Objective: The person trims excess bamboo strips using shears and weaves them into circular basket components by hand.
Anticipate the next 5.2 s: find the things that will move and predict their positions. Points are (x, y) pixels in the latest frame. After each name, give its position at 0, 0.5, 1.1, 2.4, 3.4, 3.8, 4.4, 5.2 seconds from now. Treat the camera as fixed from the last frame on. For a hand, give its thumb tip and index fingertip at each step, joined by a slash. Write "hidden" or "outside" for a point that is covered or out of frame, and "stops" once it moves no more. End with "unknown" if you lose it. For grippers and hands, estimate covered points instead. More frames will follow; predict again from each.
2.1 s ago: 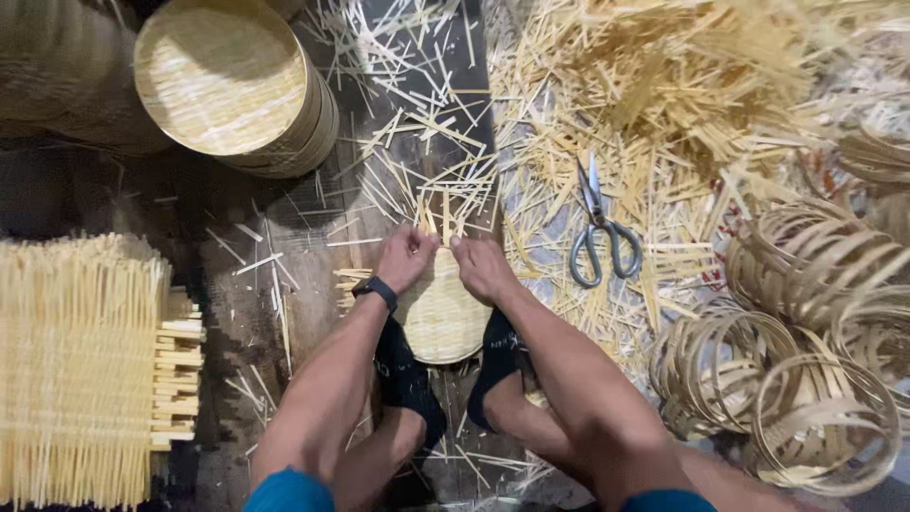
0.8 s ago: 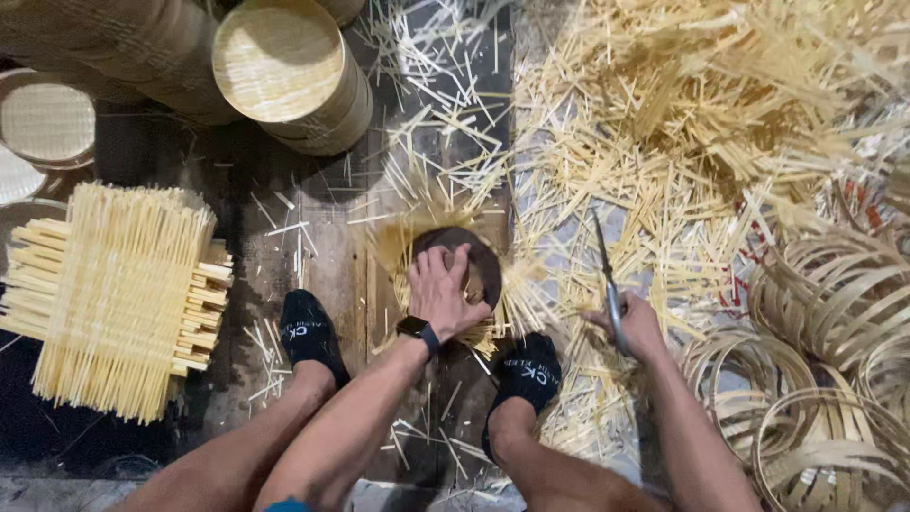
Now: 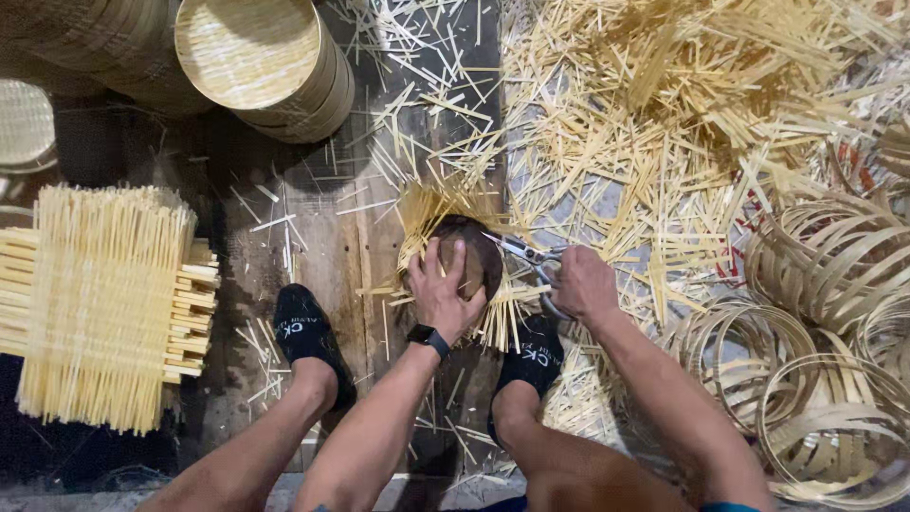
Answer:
large metal shears: (537, 262) (537, 249) (554, 252) hidden (506, 250) (495, 249) (655, 215) (641, 229)
round dark wooden mold: (462, 259) (469, 268) (467, 275) (449, 279) (443, 279) (435, 277) (450, 280) (463, 294)
round woven bamboo tray: (458, 265) (468, 270) (463, 274) (449, 281) (441, 279) (435, 277) (450, 280) (464, 295)
left hand: (481, 293)/(465, 243) (474, 310)/(483, 260) (498, 289)/(441, 237) (482, 292)/(432, 242) (463, 319)/(463, 250) (469, 310)/(456, 248) (444, 250)/(422, 220) (417, 233)/(416, 231)
right hand: (552, 278)/(569, 262) (553, 265)/(571, 259) (561, 264)/(584, 249) (541, 260)/(553, 249) (551, 256)/(564, 250) (547, 264)/(554, 254) (621, 236)/(662, 245) (511, 291)/(517, 294)

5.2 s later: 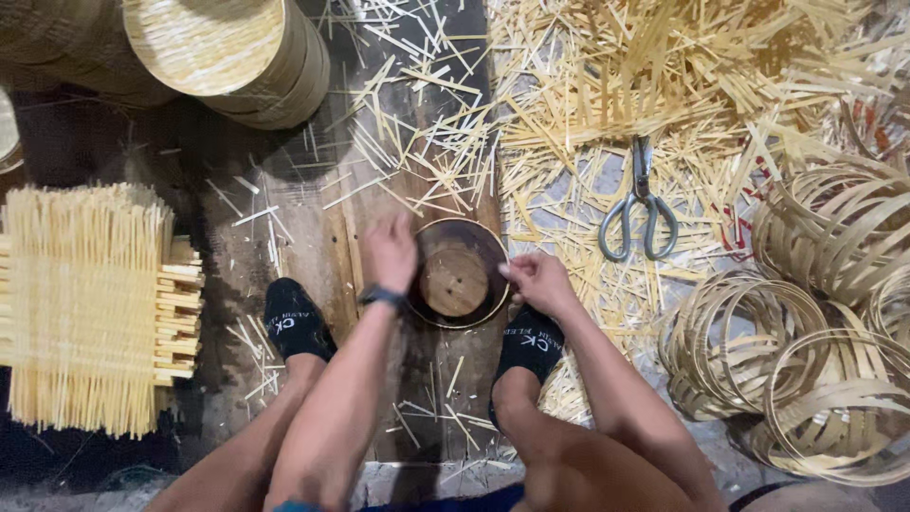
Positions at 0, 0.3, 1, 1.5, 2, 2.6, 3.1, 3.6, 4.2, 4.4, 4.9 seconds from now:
round dark wooden mold: (456, 273) (452, 272) (448, 258) (498, 284) (560, 259) (603, 241) (604, 234) (586, 240) (443, 217) stops
round woven bamboo tray: (456, 274) (453, 272) (449, 256) (487, 271) (426, 253) (396, 139) outside outside stops
woven bamboo mat: (81, 307) (81, 307) (81, 307) (81, 307) (81, 307) (81, 307) (81, 307) (81, 307) (81, 307) (68, 288) (30, 285)
left hand: (405, 213)/(404, 211) (407, 259)/(401, 255) (416, 274)/(418, 266) (432, 250)/(437, 223) (374, 216)/(377, 221) (363, 210)/(379, 191) (229, 83)/(241, 56) (270, 97)/(247, 65) (256, 240)/(251, 220) (181, 282)/(187, 261) outside
right hand: (506, 267)/(513, 270) (502, 270)/(503, 274) (495, 274)/(499, 282) (502, 278)/(508, 254) (579, 274)/(586, 236) (576, 259)/(623, 217) (579, 253)/(625, 209) (595, 237)/(624, 204) (497, 245)/(495, 254) (499, 267)/(498, 265) (500, 268)/(501, 264)

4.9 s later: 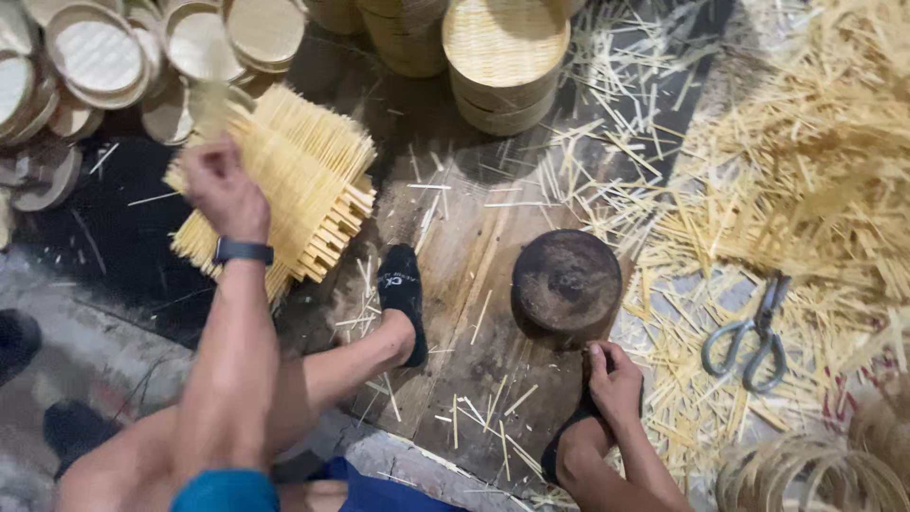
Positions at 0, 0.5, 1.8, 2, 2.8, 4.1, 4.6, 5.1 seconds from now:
woven bamboo mat: (263, 171) (573, 277) stops
thin bamboo hoop: outside outside outside outside outside (642, 300) (621, 324) (583, 278)
left hand: (242, 146)/(242, 150) (549, 366)/(572, 336) (535, 325)/(567, 300) (544, 328)/(576, 299) (702, 362)/(707, 318) (567, 217)/(588, 242) (571, 236)/(574, 264) (523, 232)/(531, 235)
right hand: (596, 347)/(595, 344) (625, 344)/(626, 340) (597, 331)/(626, 311) (680, 365)/(712, 353) outside (775, 294)/(722, 303) (734, 289)/(698, 323) (651, 293)/(655, 287)

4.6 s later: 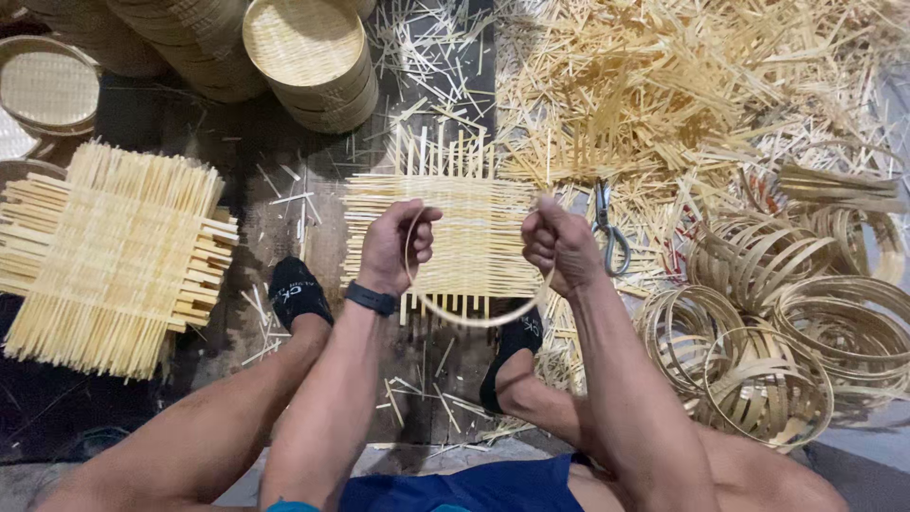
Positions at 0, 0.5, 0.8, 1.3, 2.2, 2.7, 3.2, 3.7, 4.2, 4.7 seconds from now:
woven bamboo mat: (446, 232) (446, 232) (446, 232) (446, 232) (446, 232) (443, 233) (445, 231) (445, 249) (447, 259) (487, 214)
thin bamboo hoop: (479, 253) (448, 234) (444, 251) (442, 248) (441, 257) (447, 251) (443, 253) (444, 257) (446, 263) hidden
left hand: (415, 196)/(426, 218) (382, 212)/(391, 213) (397, 245)/(390, 237) (393, 242)/(386, 239) (399, 242)/(394, 236) (446, 210)/(446, 208) (445, 206)/(444, 206) (448, 199)/(437, 211) (448, 203)/(430, 216) (476, 232)/(472, 217)
right hand: (547, 193)/(534, 230) (505, 227)/(507, 222) (491, 243)/(497, 231) (490, 243)/(494, 237) (471, 265)/(483, 251) (415, 311)/(420, 264) (437, 255)/(446, 227) (469, 206)/(466, 223) (665, 231)/(665, 256) (625, 299)/(629, 304)

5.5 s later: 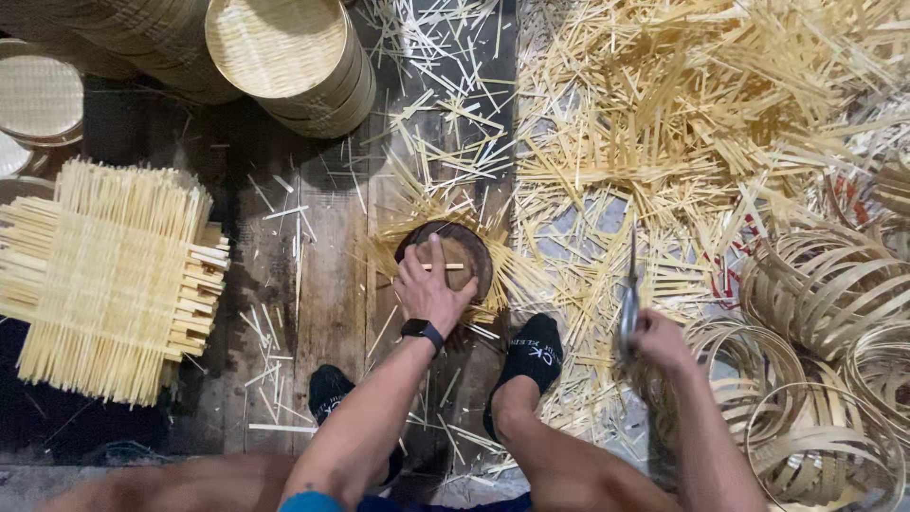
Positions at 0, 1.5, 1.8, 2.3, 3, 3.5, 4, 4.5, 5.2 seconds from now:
large metal shears: (630, 296) (549, 263) (552, 261) (536, 251) (535, 258) (513, 247) (517, 244) (521, 250) (527, 254)
round dark wooden mold: (445, 266) (471, 266) (469, 267) (474, 264) (464, 268) (451, 265) (458, 268) (460, 271) (464, 277)
woven bamboo mat: (448, 267) (470, 271) (466, 269) (467, 269) (459, 268) (449, 264) (458, 267) (459, 273) (463, 279)
left hand: (477, 286)/(436, 233) (469, 302)/(500, 275) (506, 290)/(463, 242) (503, 293)/(478, 241) (468, 313)/(484, 270) (484, 280)/(435, 231) (475, 301)/(466, 235) (478, 302)/(482, 254) (481, 308)/(492, 268)
right hand: (618, 337)/(623, 328) (560, 272)/(580, 264) (558, 280)/(591, 265) (546, 278)/(573, 254) (567, 267)/(576, 261) (571, 265)/(572, 263) (550, 264)/(553, 257) stops

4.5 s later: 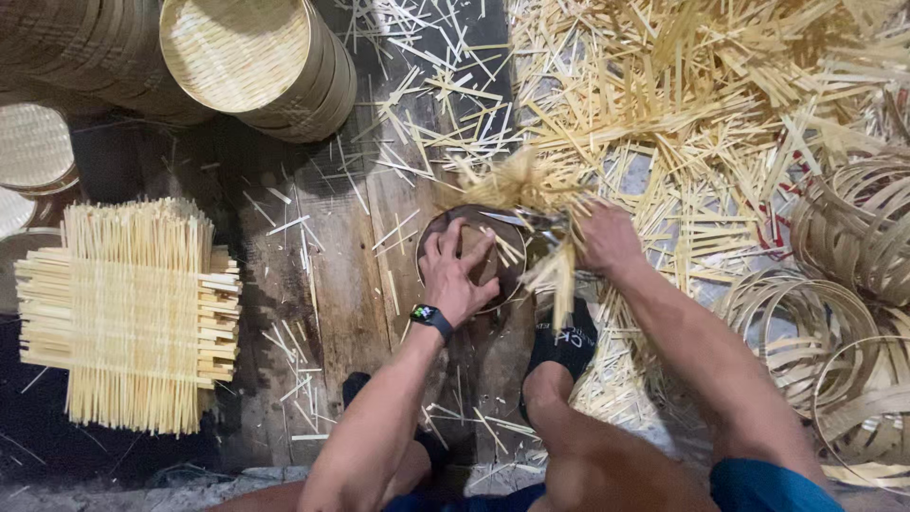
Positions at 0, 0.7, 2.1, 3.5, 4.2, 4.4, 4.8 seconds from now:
large metal shears: (537, 223) (544, 228) (696, 163) (622, 187) stops
round dark wooden mold: (472, 256) (478, 261) (482, 262) (483, 280) (482, 255) (477, 252) (499, 262)
woven bamboo mat: (472, 257) (478, 263) (482, 264) (483, 281) (485, 257) stops
thin bamboo hoop: (472, 257) (478, 263) (482, 264) (483, 280) (485, 257) (478, 252) (487, 254)
left hand: (496, 286)/(494, 236) (499, 292)/(506, 249) (501, 291)/(492, 238) (476, 218)/(470, 211) (432, 269)/(438, 263) (455, 290)/(461, 285) (459, 278)/(449, 247)
right hand: (572, 232)/(577, 217) (573, 230)/(579, 223) (661, 183)/(686, 198) (525, 267)/(533, 267) (533, 278)/(530, 279) (515, 280)/(515, 291) (496, 287)/(530, 236)

